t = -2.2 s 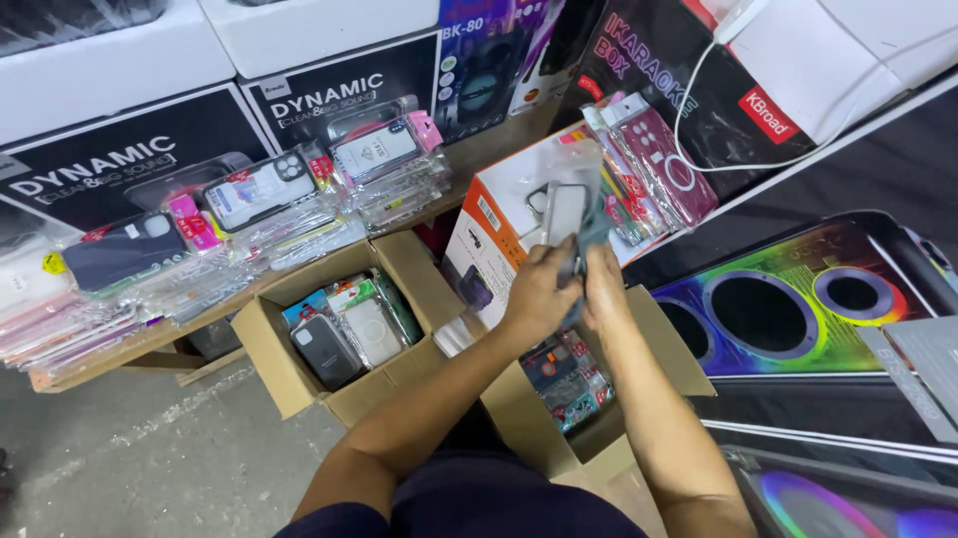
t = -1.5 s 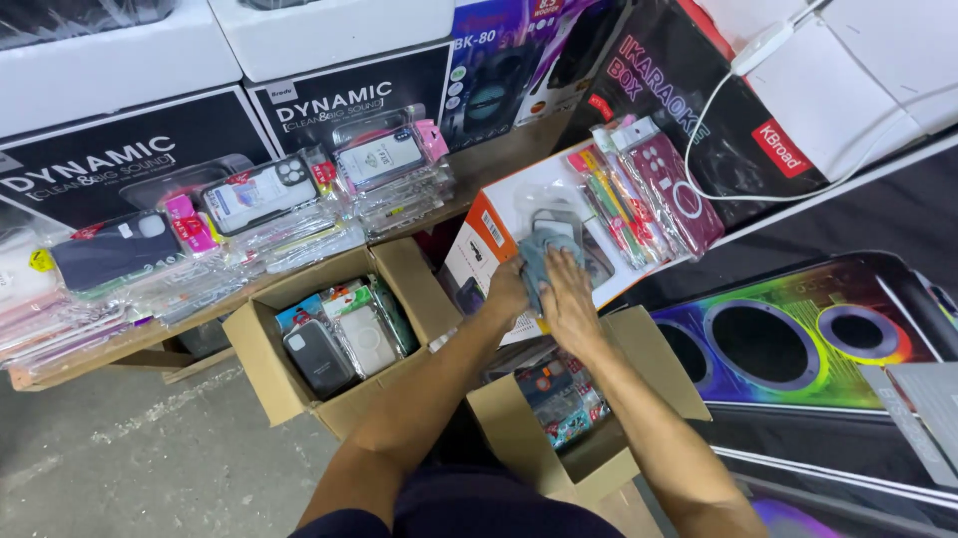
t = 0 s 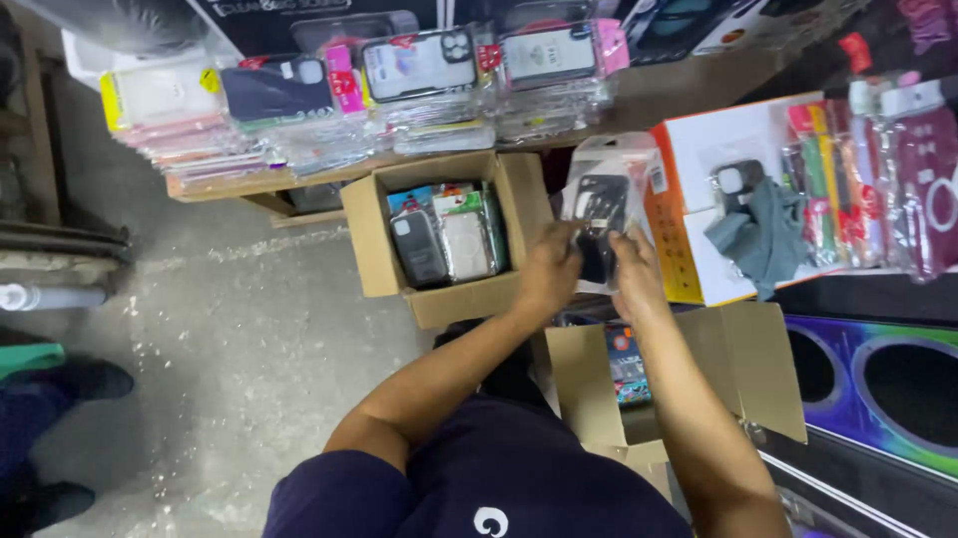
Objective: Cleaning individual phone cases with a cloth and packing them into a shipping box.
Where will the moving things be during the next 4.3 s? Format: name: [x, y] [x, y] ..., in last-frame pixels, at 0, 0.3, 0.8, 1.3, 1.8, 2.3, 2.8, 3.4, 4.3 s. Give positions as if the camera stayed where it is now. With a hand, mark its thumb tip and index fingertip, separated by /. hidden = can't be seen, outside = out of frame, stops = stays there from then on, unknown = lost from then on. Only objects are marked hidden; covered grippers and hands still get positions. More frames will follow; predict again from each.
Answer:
grey-blue cleaning cloth: [760, 236] [760, 236] [760, 236] [731, 226] [747, 239] [696, 184] [708, 236] [811, 255] [743, 233]
black phone case in plastic sleeve: [602, 221] [494, 245] [423, 232] [437, 246] stops
clear dark-rimmed phone case in sleeve: [738, 191] [738, 191] [738, 191] [738, 191] [711, 203] [692, 194] [702, 199] [749, 200] [707, 212]
left hand: [574, 257]/[582, 225] [480, 265]/[465, 241] [428, 259]/[419, 247] [597, 241]/[603, 221] [684, 235]/[674, 192] [675, 236]/[665, 197] [670, 233]/[667, 214] [735, 261]/[737, 215] [664, 226]/[662, 206]
right hand: [610, 228]/[608, 219] [512, 248]/[519, 238] [472, 262]/[481, 241] [744, 215]/[759, 195] [762, 247]/[773, 223] [704, 154]/[711, 133] [712, 258]/[714, 235] [841, 254]/[843, 235] [758, 243]/[761, 217]

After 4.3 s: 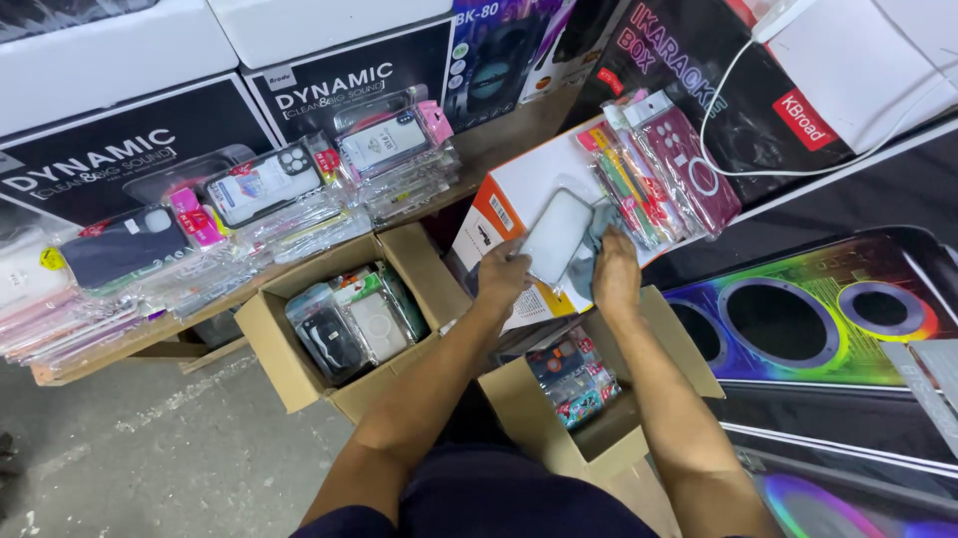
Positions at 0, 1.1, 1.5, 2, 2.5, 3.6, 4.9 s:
grey-blue cleaning cloth: [596, 244] [642, 259] [642, 259] [607, 246] [609, 209] [582, 219] [641, 214]
clear dark-rimmed phone case in sleeve: [555, 236] [395, 318] [390, 311] stops
maroon phone case with white ring: [689, 164] [689, 164] [689, 164] [689, 164] [705, 135] [566, 208] [614, 194]
left hand: [524, 259]/[519, 242] [385, 346]/[374, 326] [395, 347]/[382, 333] [549, 254]/[549, 233] [669, 205]/[670, 191] [559, 229]/[545, 199] [571, 231]/[549, 202]
right hand: [603, 251]/[596, 229] [422, 314]/[418, 301] [446, 328]/[451, 314] [602, 217]/[603, 198] [720, 194]/[721, 183] [573, 253]/[570, 225] [624, 248]/[639, 207]

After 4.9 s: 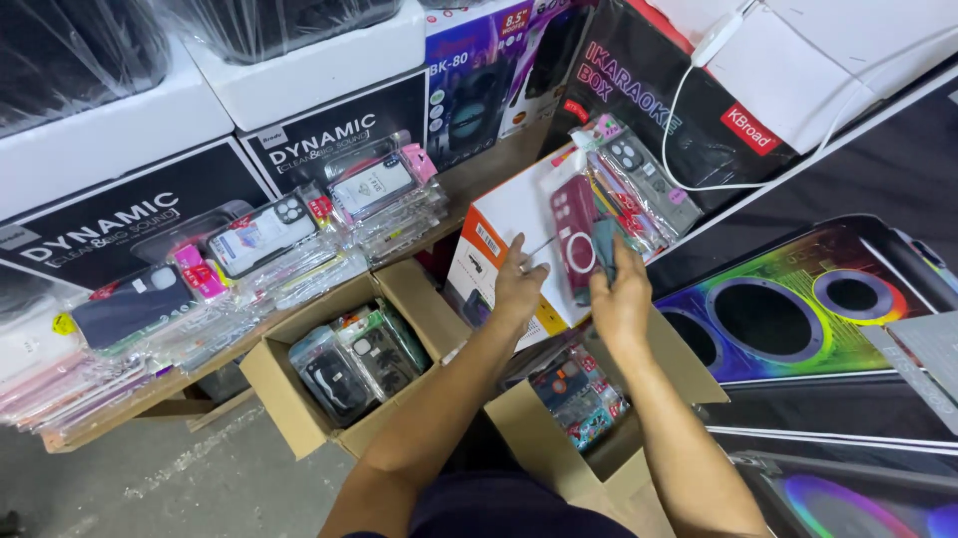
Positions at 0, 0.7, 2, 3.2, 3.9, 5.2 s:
grey-blue cleaning cloth: [605, 247] [534, 261] [575, 269] [575, 269] [575, 269] [560, 248]
maroon phone case with white ring: [576, 232] [541, 251] [478, 255] [346, 378] stops
grey phone case in pink-tagged sleeve: [647, 176] [647, 176] [647, 176] [647, 176] [659, 160] [554, 248]
left hand: [545, 266]/[523, 241] [522, 282]/[522, 269] [493, 316]/[484, 280] [399, 368]/[389, 348] [619, 249]/[622, 230] [538, 272]/[535, 239]
right hand: [595, 278]/[604, 240] [528, 284]/[521, 254] [477, 288]/[482, 270] [414, 365]/[405, 351] [675, 216]/[682, 199] [557, 260]/[548, 229]

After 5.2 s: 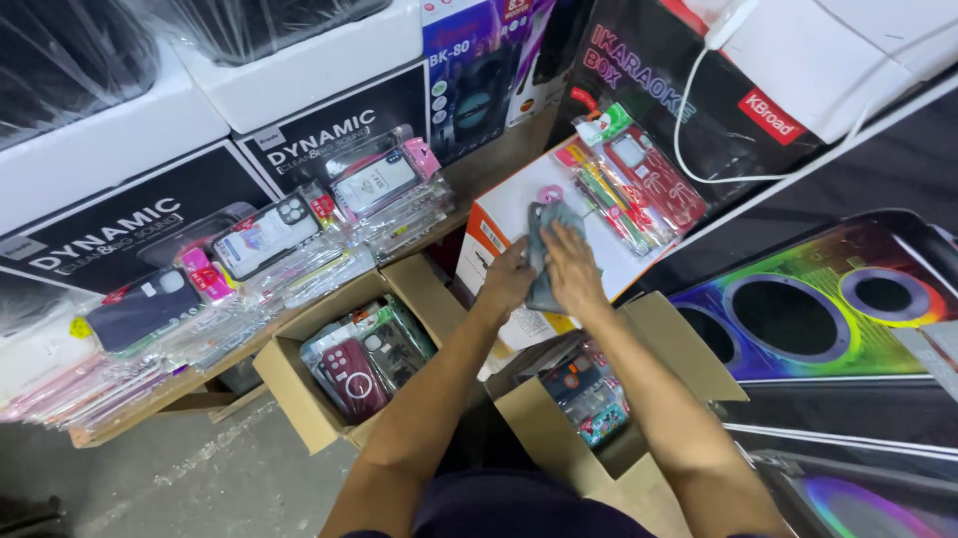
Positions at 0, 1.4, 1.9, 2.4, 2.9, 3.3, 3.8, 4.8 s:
grey-blue cleaning cloth: [549, 247] [570, 237] [556, 208] [597, 255] [592, 284] [592, 284] [592, 284] [567, 249]
grey phone case in pink-tagged sleeve: [545, 247] [559, 255] [555, 273] [552, 276] [448, 287] [396, 368] [377, 357] [343, 369]
left hand: [531, 272]/[527, 239] [530, 230]/[563, 247] [536, 286]/[520, 262] [534, 284]/[521, 265] [496, 344]/[483, 302] [404, 392]/[394, 376] [374, 409]/[376, 396] [508, 282]/[507, 252]
right hand: [548, 259]/[539, 229] [552, 272]/[554, 249] [541, 229]/[540, 208] [588, 285]/[581, 262] [466, 300]/[481, 282] [412, 366]/[415, 356] [406, 365]/[411, 359] [571, 233]/[570, 206]

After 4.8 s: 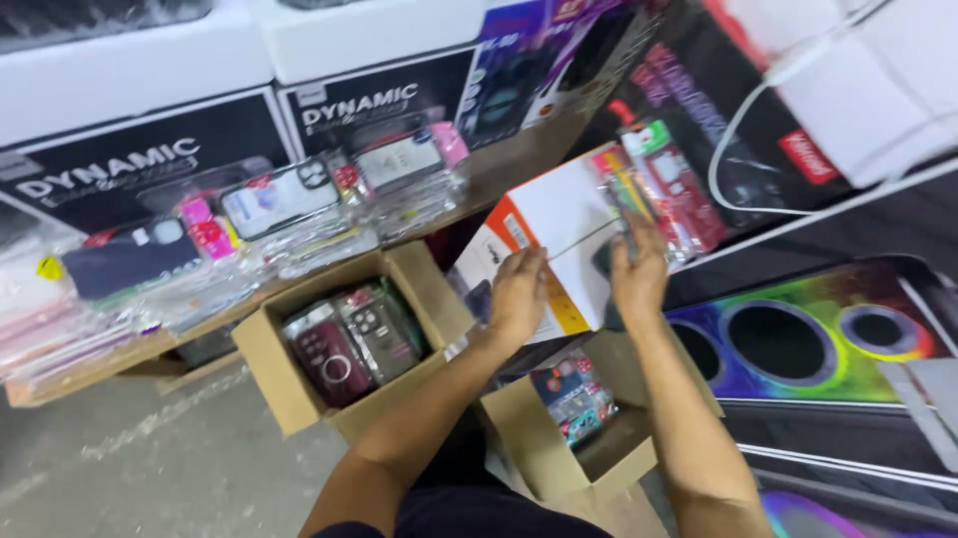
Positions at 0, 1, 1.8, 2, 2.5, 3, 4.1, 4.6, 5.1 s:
grey-blue cleaning cloth: [608, 259] [631, 254] [541, 202] [564, 208] [603, 284] [617, 263] [580, 262] [594, 251] [614, 273]
red phone case with bow pattern: [684, 197] [549, 257] [563, 274] [555, 267] [563, 268] [604, 239] [563, 269] [550, 276] [497, 304]
left hand: [540, 280]/[544, 251] [545, 266]/[525, 244] [553, 274]/[539, 245] [545, 274]/[534, 244] [553, 283]/[529, 245] [566, 251]/[572, 252] [551, 282]/[543, 262] [543, 289]/[529, 267] [483, 304]/[490, 301]
right hand: [616, 244]/[621, 217] [616, 278]/[626, 251] [536, 222]/[525, 202] [560, 226]/[558, 202] [604, 303]/[594, 293] [600, 281]/[609, 266] [572, 291]/[566, 266] [588, 267]/[588, 246] [502, 317]/[492, 293]

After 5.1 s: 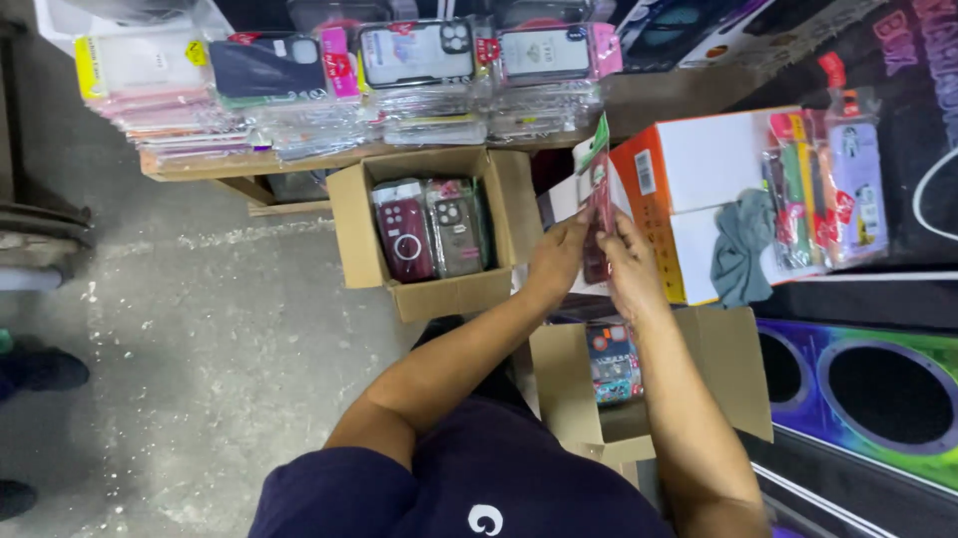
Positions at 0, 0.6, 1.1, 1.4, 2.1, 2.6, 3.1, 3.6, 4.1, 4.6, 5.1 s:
grey-blue cleaning cloth: [742, 245] [742, 245] [742, 245] [742, 245] [742, 245] [793, 200] [751, 206] [725, 115] [763, 168] [723, 228] [797, 218]
red phone case with bow pattern: [599, 221] [485, 238] [484, 234] [507, 214] stops
lavender phone case with stickers: [856, 187] [856, 187] [856, 187] [856, 187] [911, 129] [767, 132] [720, 189] [716, 196] [723, 187] [721, 190] [799, 185]
left hand: [585, 216]/[591, 217] [474, 258]/[465, 243] [504, 272]/[488, 255] [560, 219]/[563, 195] [824, 185]/[821, 178] [731, 164]/[728, 156] [682, 202]/[682, 160] [672, 211]/[672, 168] [678, 209]/[679, 166] [675, 206]/[673, 161] [720, 200]/[727, 178]
right hand: [600, 237]/[598, 208] [508, 255]/[513, 236] [510, 270]/[518, 257] [605, 226]/[605, 199] [860, 192]/[871, 186] [803, 202]/[803, 190] [751, 232]/[745, 225] [704, 138]/[706, 111] [717, 194]/[737, 165] [700, 260]/[704, 229] [760, 229]/[781, 209]

